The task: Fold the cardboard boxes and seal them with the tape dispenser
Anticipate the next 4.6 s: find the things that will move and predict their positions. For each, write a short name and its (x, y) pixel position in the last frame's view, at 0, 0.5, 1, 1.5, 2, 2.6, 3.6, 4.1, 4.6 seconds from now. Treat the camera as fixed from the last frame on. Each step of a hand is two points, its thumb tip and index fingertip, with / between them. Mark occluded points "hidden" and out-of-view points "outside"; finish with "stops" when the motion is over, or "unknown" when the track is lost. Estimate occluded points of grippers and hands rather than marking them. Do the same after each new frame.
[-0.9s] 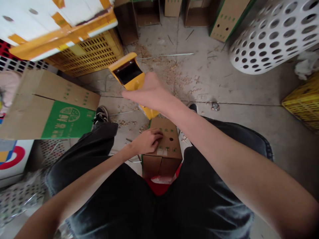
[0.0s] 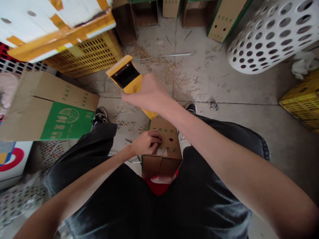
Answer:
yellow tape dispenser: (130, 82) (128, 84) (129, 84) (129, 84) (128, 86) (128, 85) (127, 86) stops
left hand: (156, 142)/(163, 146) (155, 141)/(165, 135) (156, 141)/(167, 142) (156, 141)/(165, 142) (156, 140)/(164, 141) (154, 142)/(163, 146) (166, 163)/(167, 136) (162, 140)/(163, 132) (155, 125)/(157, 124)
right hand: (123, 96)/(132, 89) (122, 98)/(131, 90) (124, 97)/(132, 91) (124, 98)/(132, 91) (125, 101)/(133, 89) (125, 100)/(133, 91) (126, 102)/(133, 88) (127, 104)/(133, 90) (127, 105)/(133, 92)

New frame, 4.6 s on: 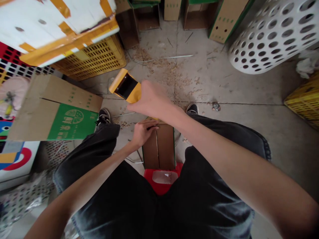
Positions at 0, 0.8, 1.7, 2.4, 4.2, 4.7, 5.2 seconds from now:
yellow tape dispenser: (130, 90) (130, 89) (138, 85) (142, 77) hidden (140, 82) (140, 82)
brown and green cardboard box: (159, 145) (159, 142) (159, 127) (155, 118) stops
left hand: (157, 126)/(158, 124) (162, 132)/(162, 122) (160, 150)/(162, 129) (158, 125)/(154, 107) (152, 116)/(154, 113) (152, 125)/(152, 118) (151, 124)/(152, 122)
right hand: (130, 106)/(136, 94) (132, 105)/(137, 95) (137, 101)/(143, 93) (138, 93)/(145, 84) unknown

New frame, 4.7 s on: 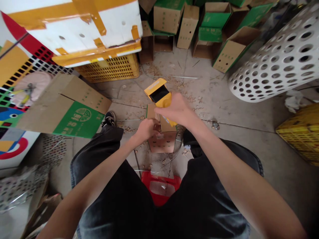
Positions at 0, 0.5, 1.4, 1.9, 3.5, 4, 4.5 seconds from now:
brown and green cardboard box: (162, 129) (162, 130) (161, 129) (161, 128) (166, 149) stops
left hand: (159, 134)/(159, 127) (158, 132)/(159, 131) (154, 123)/(157, 124) (153, 122)/(157, 123) unknown

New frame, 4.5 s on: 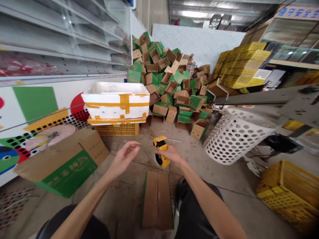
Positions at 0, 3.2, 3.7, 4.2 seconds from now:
yellow tape dispenser: (161, 151) (123, 154) (129, 154) (133, 158)
brown and green cardboard box: (158, 200) (229, 41) hidden hidden
left hand: (136, 150)/(138, 149) (120, 154)/(118, 158) (127, 156)/(126, 159) (133, 160)/(132, 160)
right hand: (156, 152)/(158, 153) (203, 104)/(209, 105) (135, 144)/(131, 152) (132, 161)/(132, 158)

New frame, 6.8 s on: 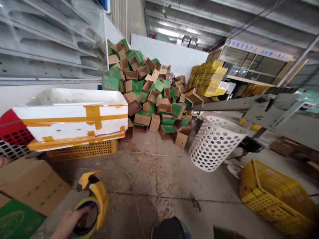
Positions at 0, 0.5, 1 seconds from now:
yellow tape dispenser: (91, 204) (90, 209) (90, 214)
brown and green cardboard box: hidden (206, 124) (179, 126)

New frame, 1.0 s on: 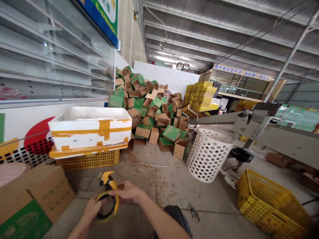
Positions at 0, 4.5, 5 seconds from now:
yellow tape dispenser: (107, 198) hidden (146, 213)
left hand: (108, 196)/(103, 201) outside outside

